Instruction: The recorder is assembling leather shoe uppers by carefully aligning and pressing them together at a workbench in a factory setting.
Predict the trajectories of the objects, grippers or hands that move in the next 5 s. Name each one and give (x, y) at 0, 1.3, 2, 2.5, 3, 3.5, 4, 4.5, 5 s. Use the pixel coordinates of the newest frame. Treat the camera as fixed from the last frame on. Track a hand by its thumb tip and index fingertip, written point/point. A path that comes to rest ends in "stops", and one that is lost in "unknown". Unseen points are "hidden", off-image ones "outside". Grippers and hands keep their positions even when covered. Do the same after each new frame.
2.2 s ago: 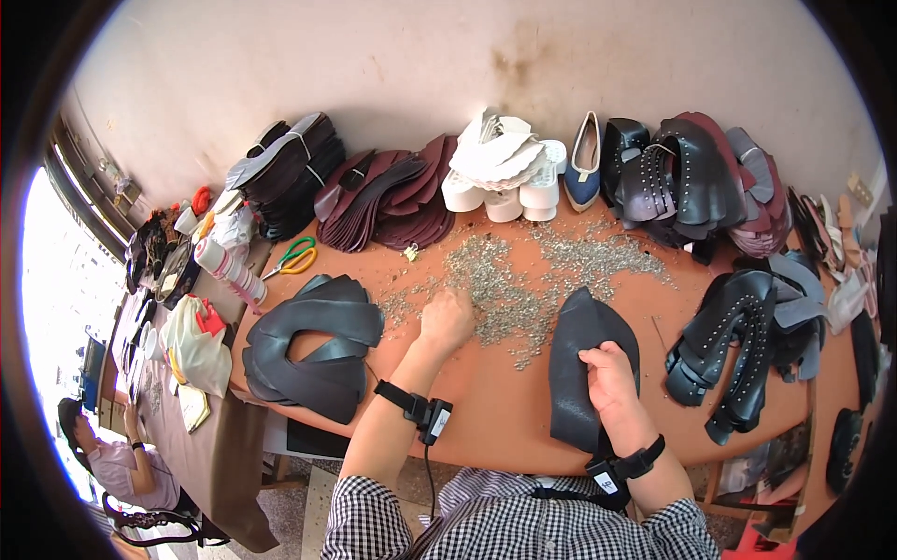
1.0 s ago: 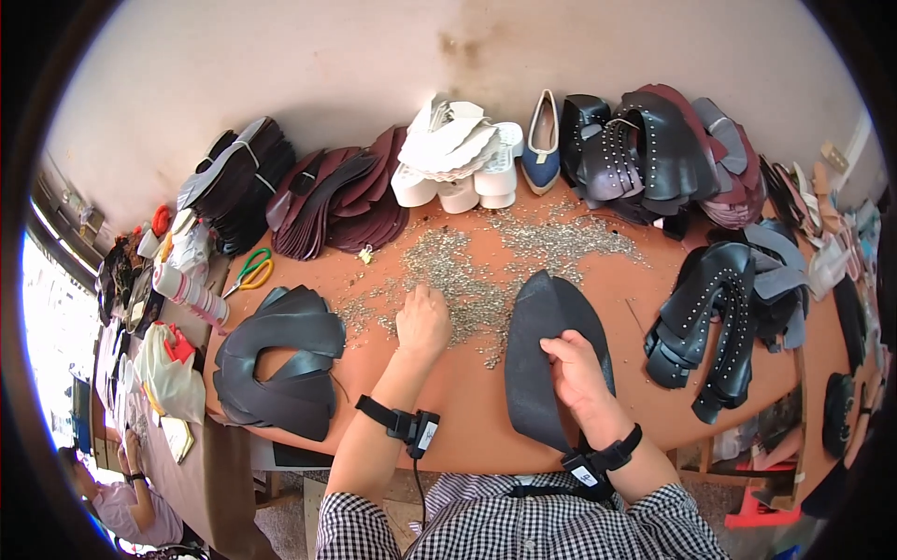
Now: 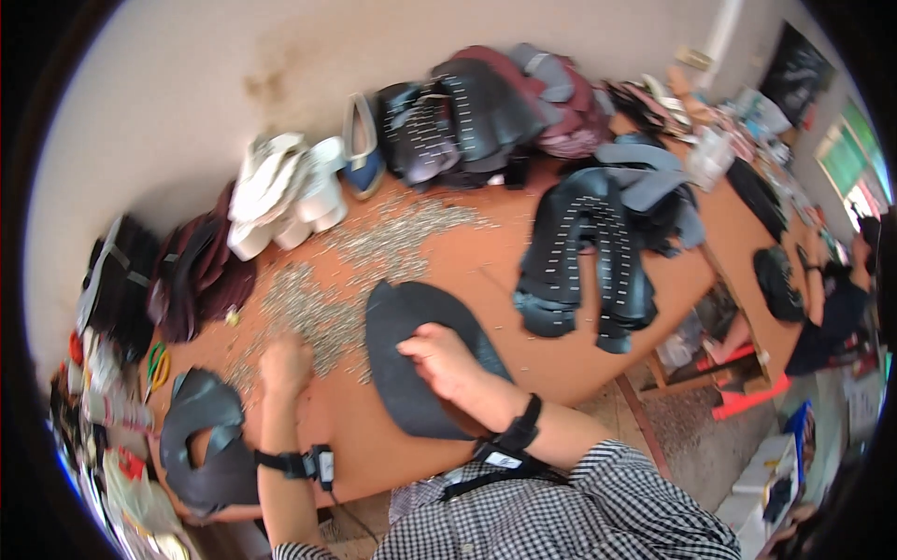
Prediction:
black leather shoe upper: (409, 325) (392, 317) (404, 318) (407, 313) (400, 318) (400, 318) (389, 322) (386, 328) (380, 326)
left hand: (301, 348)/(296, 350) (377, 354)/(374, 348) (382, 353)/(377, 350) (385, 345)/(385, 342) (383, 350)/(383, 348) (384, 352)/(379, 347) (383, 351)/(365, 352) stops
right hand: (398, 344)/(409, 342) (383, 360)/(392, 362) (390, 364)/(399, 363) (396, 355)/(400, 356) (397, 354)/(397, 356) (395, 353)/(394, 356) (396, 358)/(393, 357) (393, 360)/(391, 360) (392, 362)/(388, 351)

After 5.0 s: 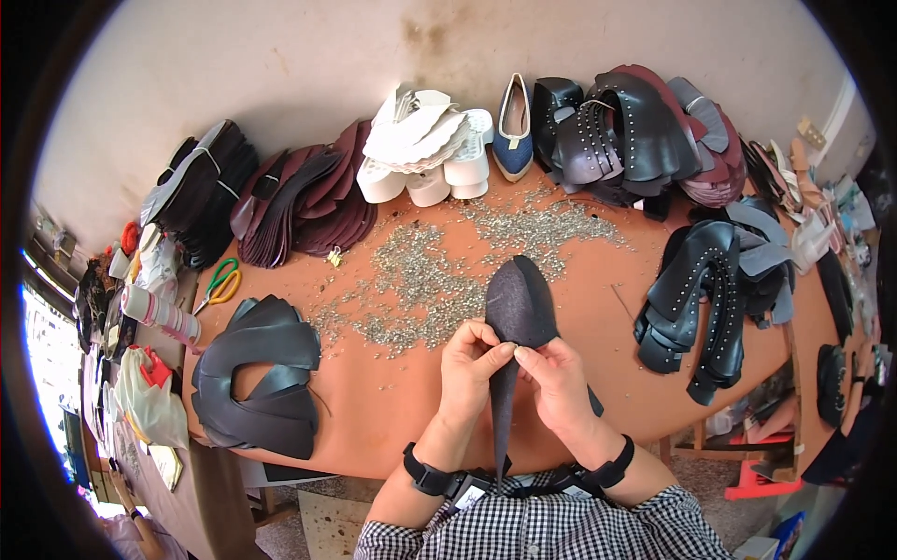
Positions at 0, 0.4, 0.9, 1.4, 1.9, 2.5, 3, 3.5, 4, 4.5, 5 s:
black leather shoe upper: (520, 316) (518, 319) (523, 315) (524, 316) (518, 324) (524, 321) (516, 321) (512, 331) (510, 328) (514, 339) (533, 332)
left hand: (511, 344)/(493, 342) (511, 347)/(499, 347) (517, 345)/(514, 338) (519, 351)/(518, 346) (503, 343)/(500, 343) (510, 350)/(506, 350) (511, 352)/(489, 320) (519, 347)/(494, 303) (514, 339)/(503, 317) (525, 347)/(515, 322) (525, 335)/(518, 309)
right hand: (520, 356)/(518, 344) (522, 349)/(516, 341) (528, 342)/(527, 345) (528, 352)/(521, 342) (523, 355)/(525, 360) (521, 358)/(520, 367) (518, 358)/(522, 361) (526, 353)/(528, 356) (524, 355)/(529, 357) (527, 361)/(524, 348) (537, 343)/(533, 324)

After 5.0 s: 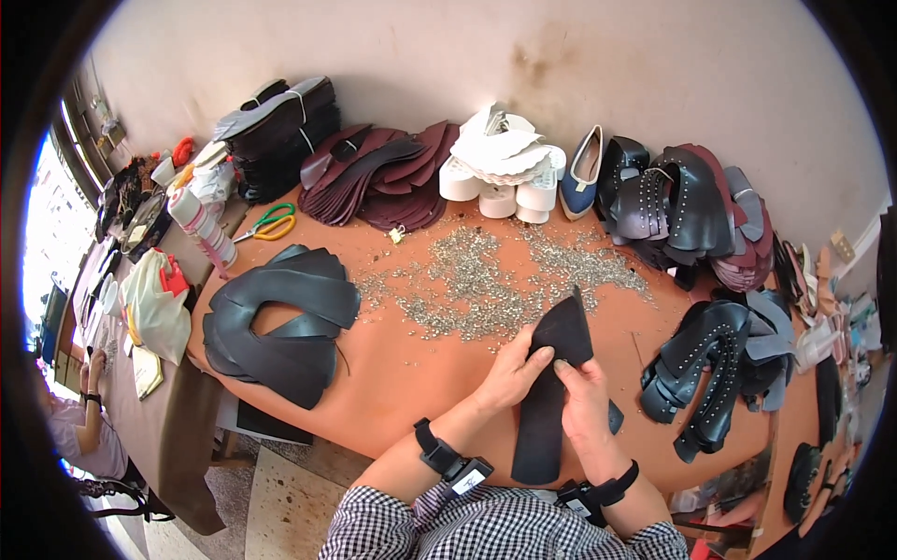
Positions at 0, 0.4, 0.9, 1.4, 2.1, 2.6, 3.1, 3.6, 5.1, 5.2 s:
black leather shoe upper: (559, 350) (577, 358) (550, 349) (540, 349) (541, 347) (541, 347) (553, 343) (554, 340) (543, 350) (539, 347)
left hand: (553, 350)/(551, 327) (559, 359)/(552, 343) (439, 294)/(440, 291) (436, 303)/(432, 302) (431, 304)/(431, 299) (484, 324)/(483, 320) (521, 354)/(529, 349) (523, 355)/(530, 350) (438, 312)/(435, 308) (441, 308)/(439, 304)
right hand: (559, 361)/(560, 343) (585, 365)/(584, 357) (548, 367)/(542, 349) (534, 365)/(542, 375) (535, 361)/(537, 363) (533, 364)/(536, 365) (530, 365)/(533, 371) (531, 362)/(531, 367) (545, 358)/(557, 359) (544, 358)/(554, 359)

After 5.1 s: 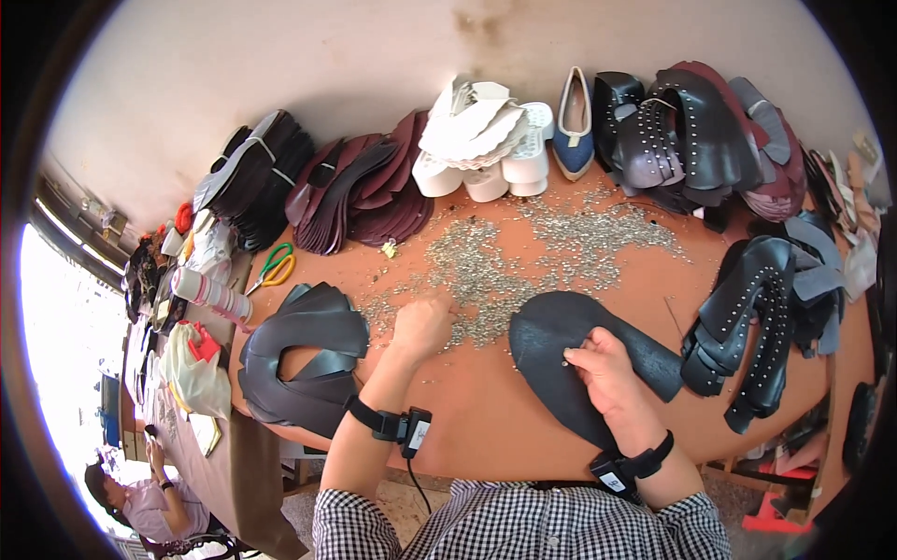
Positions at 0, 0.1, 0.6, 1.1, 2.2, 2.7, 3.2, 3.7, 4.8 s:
black leather shoe upper: (563, 339) (559, 336) (573, 325) (576, 327) (587, 330) (584, 336) (567, 343) (562, 341) (577, 327)
left hand: (451, 316)/(447, 312) (451, 313)/(449, 308) (549, 353)/(551, 350) (552, 350)/(549, 344) (579, 343)/(554, 282) (581, 344)/(565, 298) (435, 301)/(434, 296) (443, 300)/(440, 300) (563, 341)/(560, 335)
right hand: (567, 348)/(581, 346) (566, 347)/(578, 347) (563, 354)/(568, 356) (562, 359)/(564, 357) (588, 347)/(590, 348) (584, 348)/(588, 345) (579, 350)/(587, 350) (576, 343)/(586, 341) (569, 350)/(575, 348)

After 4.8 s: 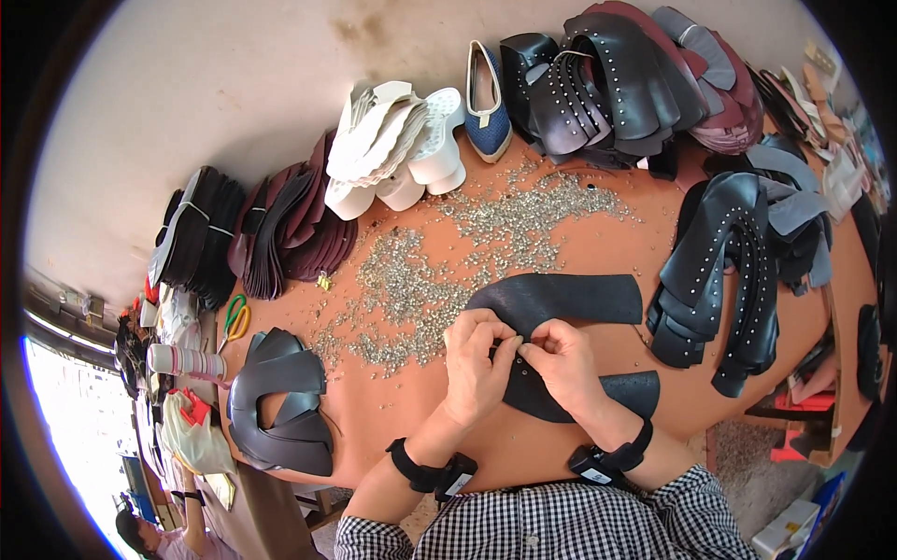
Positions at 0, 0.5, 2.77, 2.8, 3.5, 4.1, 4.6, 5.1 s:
black leather shoe upper: (524, 322) (526, 316) (523, 325) (524, 325) (518, 321) (518, 336) (520, 335) (505, 343)
left hand: (511, 340)/(506, 336) (513, 339)/(505, 331) (513, 331)/(514, 326) (513, 331)/(514, 326) (522, 317)/(497, 291) (365, 312)/(364, 307) (376, 323)/(370, 322) (371, 310)/(366, 313)
right hand: (520, 348)/(526, 344) (522, 344)/(526, 336) (524, 332)/(526, 336) (523, 333)/(525, 337) (528, 333)/(528, 327) (537, 324)/(544, 328) (542, 326)/(540, 316) (528, 331)/(536, 327)

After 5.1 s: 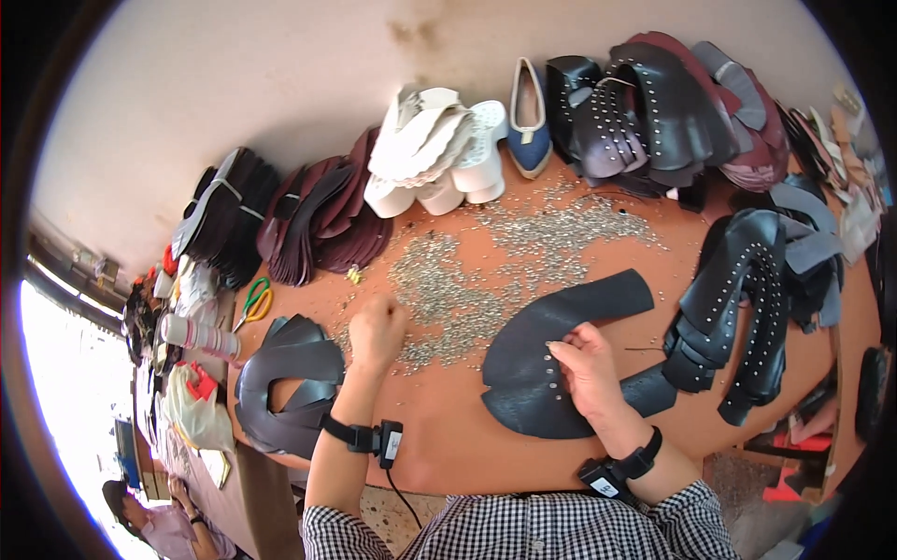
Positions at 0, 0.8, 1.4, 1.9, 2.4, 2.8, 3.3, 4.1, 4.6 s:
black leather shoe upper: (530, 353) (538, 361) (538, 368) (532, 370) (529, 373) (525, 374) (530, 371) (529, 375) (546, 358)
left hand: (400, 308)/(394, 310) (521, 353)/(521, 344) (533, 354)/(530, 347) (529, 345)/(526, 319) (539, 354)/(527, 307) (535, 353)/(528, 321) (536, 346)/(536, 314) (538, 354)/(548, 329) (553, 329)/(555, 308)
right hand: (553, 343)/(561, 340) (547, 350)/(550, 347) (541, 359)/(541, 355) (539, 362)/(539, 361) (540, 357)/(539, 358) (539, 362)/(536, 359) (543, 356)/(541, 351) (543, 353)/(541, 357) (560, 344)/(555, 342)

